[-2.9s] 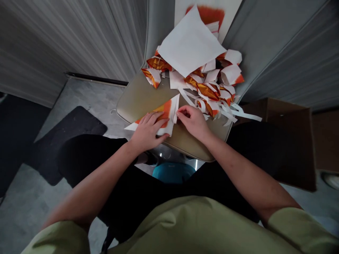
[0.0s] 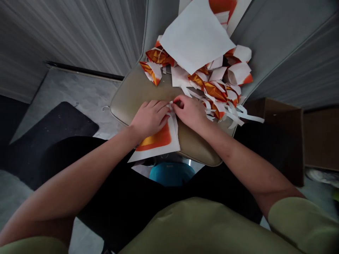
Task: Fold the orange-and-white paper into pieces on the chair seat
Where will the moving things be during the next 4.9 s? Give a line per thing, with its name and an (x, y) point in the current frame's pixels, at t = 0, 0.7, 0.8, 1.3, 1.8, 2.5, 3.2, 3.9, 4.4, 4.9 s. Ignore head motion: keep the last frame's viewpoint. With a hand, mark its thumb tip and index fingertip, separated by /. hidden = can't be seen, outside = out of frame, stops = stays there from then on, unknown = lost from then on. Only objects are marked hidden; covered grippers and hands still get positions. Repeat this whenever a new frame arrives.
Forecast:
right hand: (173, 104)/(173, 104) (173, 105)/(173, 105) (173, 104)/(173, 105) (172, 105)/(172, 105) (171, 105)/(172, 105) (172, 105)/(173, 105) (173, 111)/(174, 112) (173, 114)/(174, 114) (173, 112)/(174, 112) (175, 115)/(176, 116)

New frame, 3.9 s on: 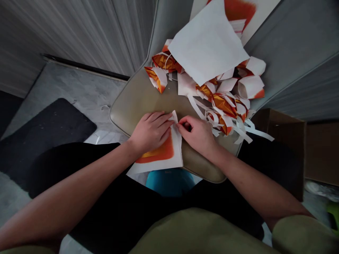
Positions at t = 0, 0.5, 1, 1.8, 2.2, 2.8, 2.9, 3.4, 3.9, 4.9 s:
left hand: (169, 129)/(175, 122) (169, 128)/(173, 122) (169, 129)/(173, 123) (169, 128)/(173, 125) (169, 128)/(173, 124) (169, 129)/(172, 125) (169, 129)/(173, 125) (169, 129)/(173, 125) (169, 128)/(172, 125) (176, 145)/(175, 121)
right hand: (178, 124)/(178, 124) (178, 122)/(178, 122) (180, 126)/(180, 126) (180, 124)/(180, 124) (180, 125)/(180, 125) (177, 132)/(177, 132) (177, 132)/(178, 133) (179, 130)/(179, 132) (180, 132)/(179, 133) (181, 130)/(182, 134)

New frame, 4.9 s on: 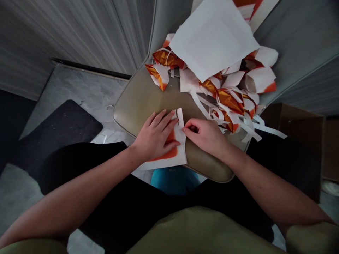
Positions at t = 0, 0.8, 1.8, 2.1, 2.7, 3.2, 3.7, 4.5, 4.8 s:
orange-and-white folded paper sheet: (166, 145) (166, 134) (166, 134) (167, 134) (167, 135) (168, 135) (167, 134) stops
torn white paper strip: (181, 121) (179, 111) (181, 112) (184, 112) (187, 115) (190, 112) (192, 109) stops
left hand: (179, 144)/(178, 120) (180, 130)/(176, 106) (180, 131)/(176, 106) (180, 131)/(176, 106) (178, 132)/(177, 110) (181, 145)/(178, 118) (180, 142)/(177, 113) (181, 142)/(176, 113) (179, 141)/(180, 123)
right hand: (184, 129)/(185, 132) (182, 116)/(184, 120) (182, 124)/(183, 127) (183, 123)/(187, 127) (184, 128)/(188, 133) (187, 125)/(192, 131) (196, 120)/(199, 126) (186, 148)/(182, 135) (190, 136)/(183, 129)

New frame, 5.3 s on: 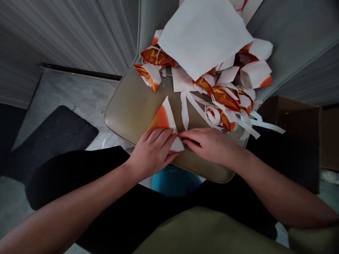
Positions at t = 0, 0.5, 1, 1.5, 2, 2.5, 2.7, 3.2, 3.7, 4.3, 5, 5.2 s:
orange-and-white folded paper sheet: (163, 132) (162, 130) (159, 128) (166, 144) (162, 139) (159, 131) (159, 134) (162, 134) (161, 134) (160, 136) stops
left hand: (179, 152)/(176, 136) (174, 144)/(170, 142) (174, 146)/(165, 124) (152, 161)/(162, 149) (155, 150)/(155, 151) (150, 138)/(144, 124) (151, 140)/(148, 127) (152, 141)/(153, 133) (153, 143)/(155, 136) (153, 141)/(154, 137) (152, 135)/(152, 126) (152, 136)/(151, 125)
right hand: (185, 140)/(177, 136) (186, 132)/(181, 129) (177, 138)/(172, 132) (180, 132)/(173, 129) (181, 147)/(174, 143) (175, 134)/(169, 122) (175, 137)/(167, 133) (171, 138)/(175, 139) (173, 139)/(165, 131) (173, 140)/(165, 134) stops

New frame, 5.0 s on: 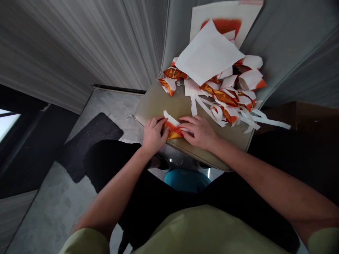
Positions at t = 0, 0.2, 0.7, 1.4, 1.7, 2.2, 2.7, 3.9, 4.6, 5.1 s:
orange-and-white folded paper sheet: (173, 128) (172, 128) (172, 128) (172, 128) (175, 130) (176, 129) (178, 122) (177, 123) (177, 127) (180, 133)
left hand: (167, 127)/(167, 120) (167, 128)/(167, 119) (168, 128)/(166, 119) (168, 129)/(167, 119) (168, 129)/(167, 119) (168, 127)/(167, 117) (171, 123)/(173, 117) (174, 129)/(166, 106) (166, 116)/(170, 114) (198, 171)/(204, 173)
right hand: (182, 131)/(177, 127) (182, 131)/(177, 128) (182, 131)/(177, 127) (173, 144)/(168, 132) (172, 155)/(172, 138) (196, 145)/(202, 130) (173, 144)/(174, 127) (186, 139)/(193, 122) (186, 139)/(192, 122) (193, 136)/(186, 127)

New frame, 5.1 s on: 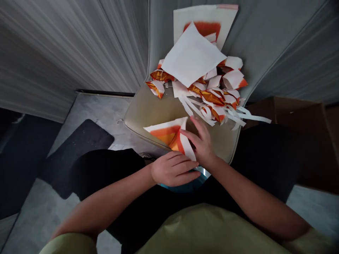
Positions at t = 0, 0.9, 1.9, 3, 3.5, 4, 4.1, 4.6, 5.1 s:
orange-and-white folded paper sheet: (172, 136) (176, 124) (176, 123) (177, 119) (177, 120) (178, 119) (178, 119) (178, 120) (176, 122)
left hand: (193, 173)/(199, 175) (167, 138)/(170, 138) (163, 126)/(158, 131) (175, 146)/(181, 135) (176, 146)/(180, 135) (176, 145)/(180, 134) (176, 144)/(180, 134) (174, 144)/(178, 131) (161, 145)/(162, 132)
right hand: (185, 137)/(178, 129) (181, 137)/(181, 137) (182, 129)/(180, 128) (190, 130)/(185, 129) (190, 129)/(186, 130) (179, 149)/(184, 130) (187, 146)/(194, 128) (179, 151)/(182, 134) (179, 151)/(183, 133)

